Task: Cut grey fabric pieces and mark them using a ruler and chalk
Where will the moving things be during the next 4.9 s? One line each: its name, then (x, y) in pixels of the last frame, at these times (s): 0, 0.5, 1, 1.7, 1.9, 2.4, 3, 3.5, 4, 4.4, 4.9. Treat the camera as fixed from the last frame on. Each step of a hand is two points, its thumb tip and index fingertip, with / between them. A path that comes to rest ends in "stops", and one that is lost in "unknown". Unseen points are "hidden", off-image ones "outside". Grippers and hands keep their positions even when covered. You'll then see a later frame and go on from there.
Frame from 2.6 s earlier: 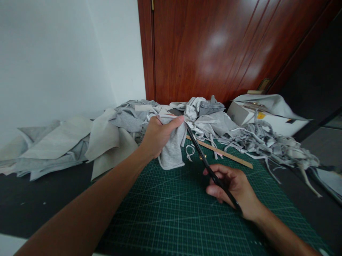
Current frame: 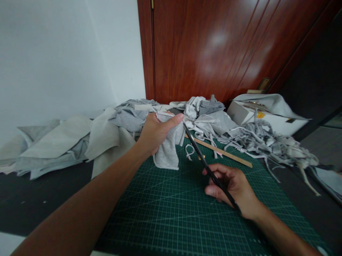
small grey fabric piece: (168, 145) (169, 147) (169, 147) (166, 149) (165, 148) (161, 147) (158, 148) (156, 152) (166, 147) (175, 143) (172, 142)
left hand: (187, 115)/(177, 124) (188, 117)/(178, 128) (187, 122)/(178, 125) (184, 126)/(178, 126) (186, 122)/(179, 125) (181, 124)/(175, 124) (182, 130)/(175, 128) (181, 137)/(176, 133) (181, 138)/(178, 133) (183, 131)/(183, 124) (187, 119)/(184, 119)
right hand: (200, 194)/(204, 179) (200, 191)/(203, 178) (200, 191)/(205, 180) (200, 190)/(205, 179) (199, 191)/(205, 180) (199, 192)/(204, 182) (199, 193)/(203, 183) (199, 196)/(202, 182) (199, 190)/(204, 181) (201, 187)/(206, 178) (199, 190)/(204, 179)

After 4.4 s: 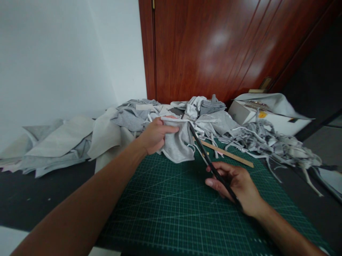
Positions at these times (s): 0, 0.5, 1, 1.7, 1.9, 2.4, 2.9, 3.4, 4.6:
small grey fabric piece: (176, 142) (174, 142) (177, 143) (178, 145) (179, 145) (180, 146) (182, 147) (182, 147) (177, 144)
left hand: (184, 131)/(184, 123) (188, 119)/(185, 118) (186, 117)/(185, 125) (185, 118)/(185, 130) (183, 117)/(183, 130) (182, 117)/(185, 130) (184, 118)/(191, 120) (185, 118)/(192, 119) (189, 127)/(185, 124)
right hand: (202, 186)/(207, 177) (200, 189)/(205, 179) (202, 191)/(203, 177) (203, 192)/(202, 177) (202, 193)/(202, 178) (202, 196)/(201, 180) (202, 193)/(201, 180) (199, 192)/(203, 179) (200, 189)/(205, 178)

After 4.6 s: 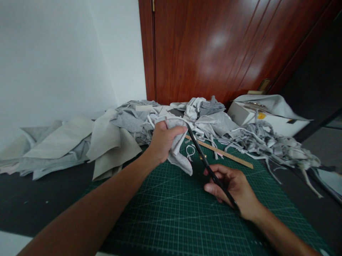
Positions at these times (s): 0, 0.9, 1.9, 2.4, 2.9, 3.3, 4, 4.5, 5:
left hand: (189, 129)/(184, 126) (189, 137)/(186, 134) (194, 139)/(189, 134) (194, 139)/(190, 134) (185, 121)/(182, 124) (183, 120)/(180, 128) (183, 126)/(181, 125) (185, 121)/(182, 124) (187, 119)/(182, 129)
right hand: (200, 191)/(205, 180) (203, 193)/(204, 178) (209, 190)/(205, 180) (201, 193)/(206, 181) (201, 191)/(206, 179) (203, 194)/(204, 180) (202, 193)/(204, 180) (203, 194)/(204, 181) (202, 196)/(202, 181)

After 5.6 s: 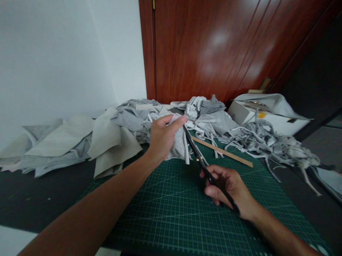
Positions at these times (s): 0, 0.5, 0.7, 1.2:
left hand: (187, 117)/(185, 125) (187, 117)/(185, 125) (188, 117)/(186, 126) (183, 122)/(179, 121)

